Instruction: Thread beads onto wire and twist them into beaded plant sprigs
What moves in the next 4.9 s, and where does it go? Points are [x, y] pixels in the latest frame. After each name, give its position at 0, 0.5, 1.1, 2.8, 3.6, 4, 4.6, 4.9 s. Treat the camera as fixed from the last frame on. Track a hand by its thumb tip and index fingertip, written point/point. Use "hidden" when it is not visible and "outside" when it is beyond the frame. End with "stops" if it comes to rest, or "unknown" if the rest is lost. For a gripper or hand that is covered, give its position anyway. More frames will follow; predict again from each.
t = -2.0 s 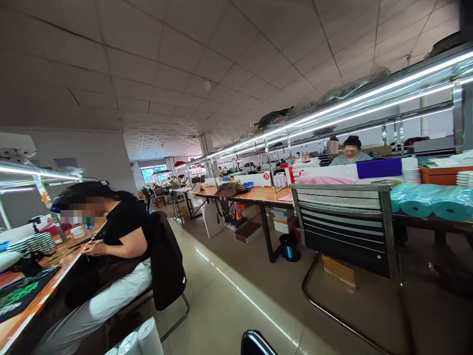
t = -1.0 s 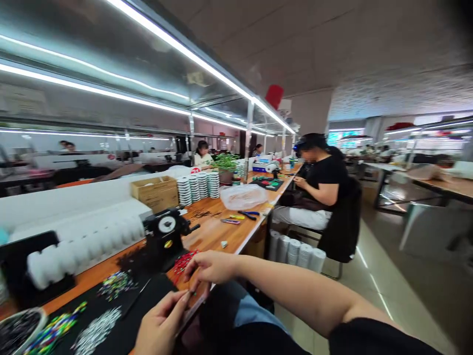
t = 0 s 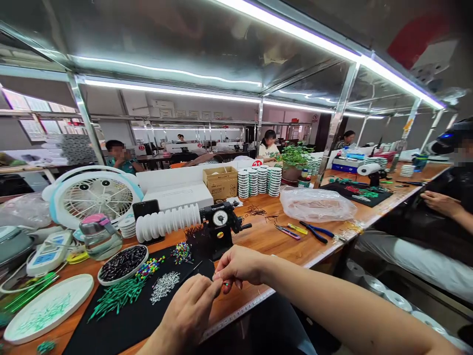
thin wire piece with red tip: [221, 284] [226, 294] [245, 286] outside [189, 350] outside outside outside
left hand: [209, 293]/[227, 283] [226, 293]/[226, 309] [240, 286]/[238, 304] outside [195, 340]/[191, 341] [207, 352]/outside outside outside
right hand: [215, 280]/[218, 281] [231, 286]/[236, 298] [255, 260]/[258, 277] outside outside [228, 343]/outside outside outside

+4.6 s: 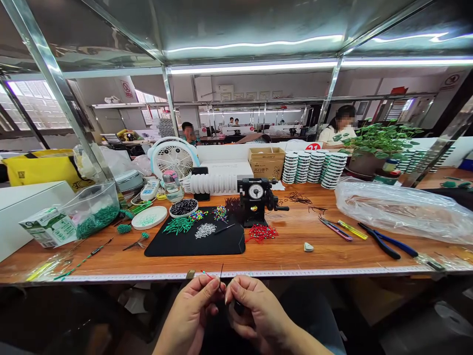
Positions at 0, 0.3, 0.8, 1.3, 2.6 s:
thin wire piece with red tip: [219, 279] [219, 280] [221, 299] [220, 309] [216, 288]
left hand: [220, 280]/[219, 285] [221, 283]/[219, 288] [224, 293]/[219, 304] [224, 301]/[219, 323] [216, 284]/[214, 294]
right hand: [232, 283]/[231, 300] [233, 286]/[233, 303] [238, 301]/[239, 328] [241, 327]/outside [227, 311]/[238, 327]

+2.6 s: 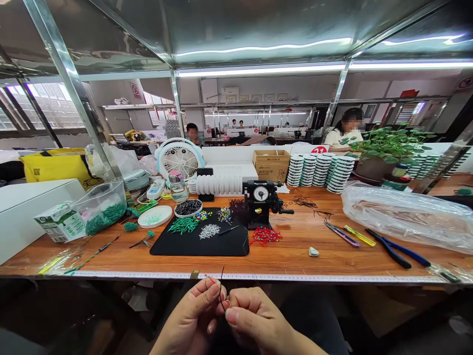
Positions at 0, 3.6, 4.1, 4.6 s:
blue-handled pliers: [395, 248] [405, 234] [367, 259] [283, 316]
thin wire piece with red tip: [221, 289] hidden hidden [239, 275]
right hand: [233, 312]/[243, 329] [397, 242]/[395, 240] unknown

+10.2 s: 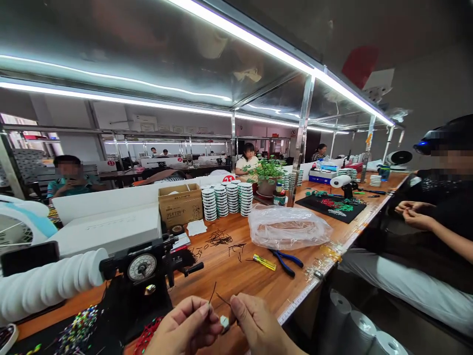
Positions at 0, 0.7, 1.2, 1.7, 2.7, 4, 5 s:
yellow lighter: [265, 262] [265, 262] [265, 262] [255, 266] [233, 274] stops
thin wire piece with red tip: [212, 298] [225, 286] [232, 277] [218, 295] [226, 268] stops
right hand: [234, 296]/[228, 326] [236, 287]/[240, 313] [244, 272]/[246, 294] [255, 264]/[255, 258] [234, 261]/[228, 284] stops

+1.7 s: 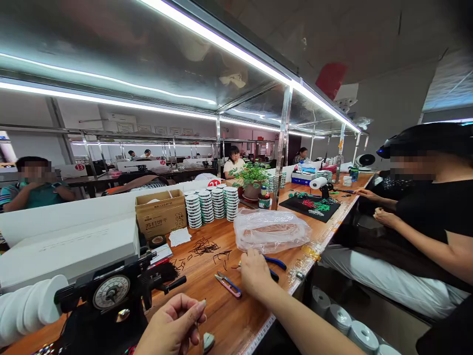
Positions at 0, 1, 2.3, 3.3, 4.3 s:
yellow lighter: [240, 275] [216, 288] [216, 289] [216, 290] [247, 270]
thin wire piece with red tip: [199, 315] [208, 283] [209, 283] [209, 284] [187, 307]
left hand: [210, 296]/[200, 317] [210, 287]/[211, 300] [212, 285]/[213, 299] [212, 286]/[213, 302] [187, 303]/[187, 310]
right hand: [240, 272]/[241, 266] [217, 272]/[211, 299] [217, 271]/[212, 297] [218, 273]/[212, 299] [249, 274]/[247, 271]

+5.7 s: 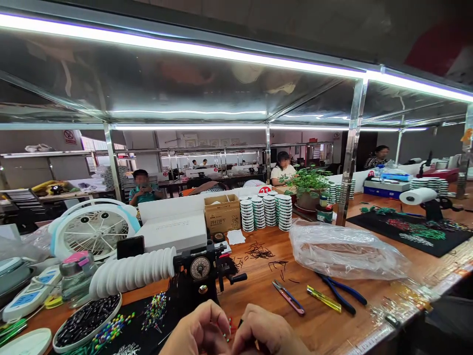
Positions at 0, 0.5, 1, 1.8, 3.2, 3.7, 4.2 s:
thin wire piece with red tip: [229, 333] [232, 346] outside [230, 344] hidden outside outside

